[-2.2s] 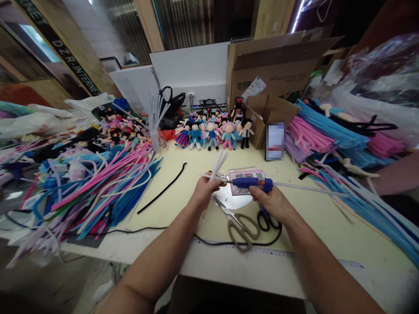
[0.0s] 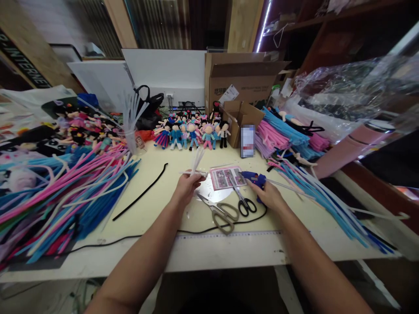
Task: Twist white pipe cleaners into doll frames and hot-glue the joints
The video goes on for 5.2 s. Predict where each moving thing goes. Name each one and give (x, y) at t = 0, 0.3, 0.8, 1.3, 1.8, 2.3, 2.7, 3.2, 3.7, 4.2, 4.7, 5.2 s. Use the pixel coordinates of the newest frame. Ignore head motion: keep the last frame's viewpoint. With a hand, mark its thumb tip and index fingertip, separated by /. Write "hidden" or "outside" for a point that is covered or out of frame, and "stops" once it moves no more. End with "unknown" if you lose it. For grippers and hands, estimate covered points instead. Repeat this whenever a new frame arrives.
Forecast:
black-handled scissors: (242, 199) (242, 199) (242, 199) (242, 199) (242, 199) (242, 199) (242, 199) (242, 199) (235, 188) (219, 184) (211, 183) (212, 182)
right hand: (250, 183)/(253, 183) (252, 185)/(254, 184) (251, 188)/(252, 186) (255, 196)/(255, 199) (238, 207)/(236, 203) unknown

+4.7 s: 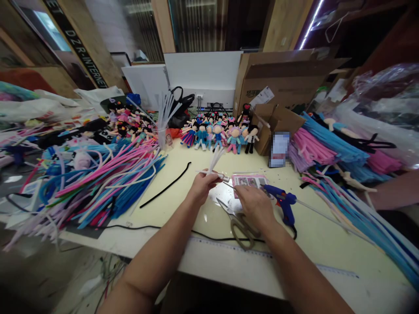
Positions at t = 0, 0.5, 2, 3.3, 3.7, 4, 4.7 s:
white pipe cleaner doll frame: (211, 168) (217, 171) (220, 173) (222, 173) (222, 174) (220, 172) (225, 175)
black-handled scissors: (234, 189) (235, 189) (238, 192) (238, 190) (239, 190) (245, 190) (242, 192)
left hand: (219, 175)/(217, 175) (224, 179)/(224, 178) (226, 182)/(224, 180) (227, 180)/(225, 178) (229, 180)/(225, 179) (227, 179)/(224, 176) (230, 181)/(228, 181)

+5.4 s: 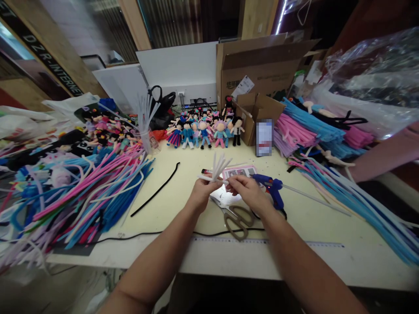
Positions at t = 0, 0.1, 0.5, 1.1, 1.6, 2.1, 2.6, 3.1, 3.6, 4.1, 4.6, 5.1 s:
white pipe cleaner doll frame: (216, 175) (217, 175) (219, 178) (218, 179) (217, 179) (220, 178) (223, 174) (227, 173) (229, 176) (224, 177) (224, 179) (223, 182)
black-handled scissors: (249, 197) (253, 199) (268, 207) stops
left hand: (223, 183)/(221, 180) (223, 184)/(221, 181) (224, 188)/(223, 186) (223, 190)/(223, 189) (223, 188)/(223, 187) (219, 179)/(220, 181) (219, 177)/(218, 182) (221, 180)/(222, 173) (218, 176)/(217, 178) (226, 185)/(223, 181) (227, 188)/(224, 186) (227, 190)/(221, 189)
right hand: (230, 179)/(226, 184) (228, 182)/(228, 186) (227, 189)/(228, 191) (226, 191)/(227, 194) (226, 188)/(226, 192) (227, 186)/(229, 190) (223, 189)/(225, 193) (225, 182)/(230, 177) (235, 175)/(235, 174) (228, 182)/(227, 180) (229, 183)/(228, 184) (228, 184)/(227, 186)

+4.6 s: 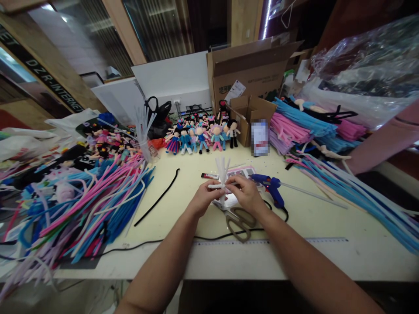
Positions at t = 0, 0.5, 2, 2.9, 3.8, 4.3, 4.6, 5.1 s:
white pipe cleaner doll frame: (223, 182) (222, 184) (225, 186) (209, 175) (213, 184) (217, 183) (220, 183) (224, 192)
single white pipe cleaner: hidden hidden hidden hidden (382, 235) (299, 222) stops
left hand: (226, 191)/(222, 189) (225, 192)/(221, 192) (220, 191)/(219, 169) (216, 179)/(214, 183) (214, 180)/(218, 178) (220, 184)/(226, 181) (221, 187)/(228, 182) (178, 169)/(175, 164)
right hand: (228, 185)/(226, 186) (227, 187)/(226, 188) (232, 198)/(235, 195) (376, 187)/(370, 186) (344, 201)/(342, 196) (268, 231)/(263, 226) (221, 197)/(225, 195) (221, 214)/(222, 213)

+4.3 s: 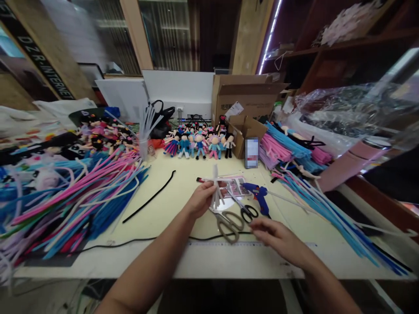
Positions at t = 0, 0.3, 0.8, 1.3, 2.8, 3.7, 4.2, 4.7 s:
white pipe cleaner doll frame: (215, 185) (218, 186) (223, 193) (212, 203) (202, 183) (207, 186) (209, 184) (211, 184)
blue hot glue gun: (257, 191) (257, 191) (257, 191) (257, 191) (257, 191) (263, 179) (240, 184) (237, 186)
left hand: (219, 186)/(224, 184) (220, 188)/(226, 185) (179, 169)/(175, 165) (210, 185)/(216, 187) (205, 178)/(205, 180) (210, 183)/(210, 184) (213, 184)/(210, 184) (215, 185)/(210, 186)
right hand: (257, 230)/(252, 227) (218, 198)/(221, 197) (218, 212)/(218, 212) (211, 221)/(211, 221) (249, 211)/(248, 215) (255, 186)/(254, 185) (233, 188)/(232, 184) (230, 190)/(232, 191)

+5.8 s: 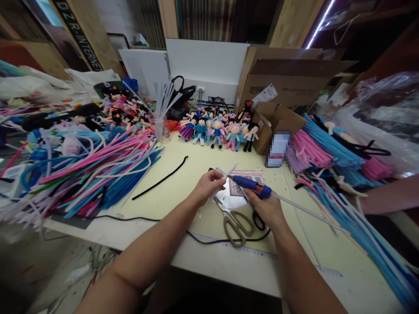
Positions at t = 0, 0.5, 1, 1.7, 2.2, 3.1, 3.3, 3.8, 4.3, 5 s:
blue hot glue gun: (254, 186) (255, 185) (256, 185) (258, 185) (260, 185) (268, 181) (269, 182) (273, 191) stops
right hand: (245, 189)/(247, 189) (245, 189)/(248, 190) (246, 188)/(249, 190) (248, 188)/(250, 187) (249, 187)/(250, 184) (259, 183)/(258, 182) (264, 185)/(263, 184) (282, 203)/(272, 187) (284, 158)/(284, 140) (313, 196)/(308, 193)

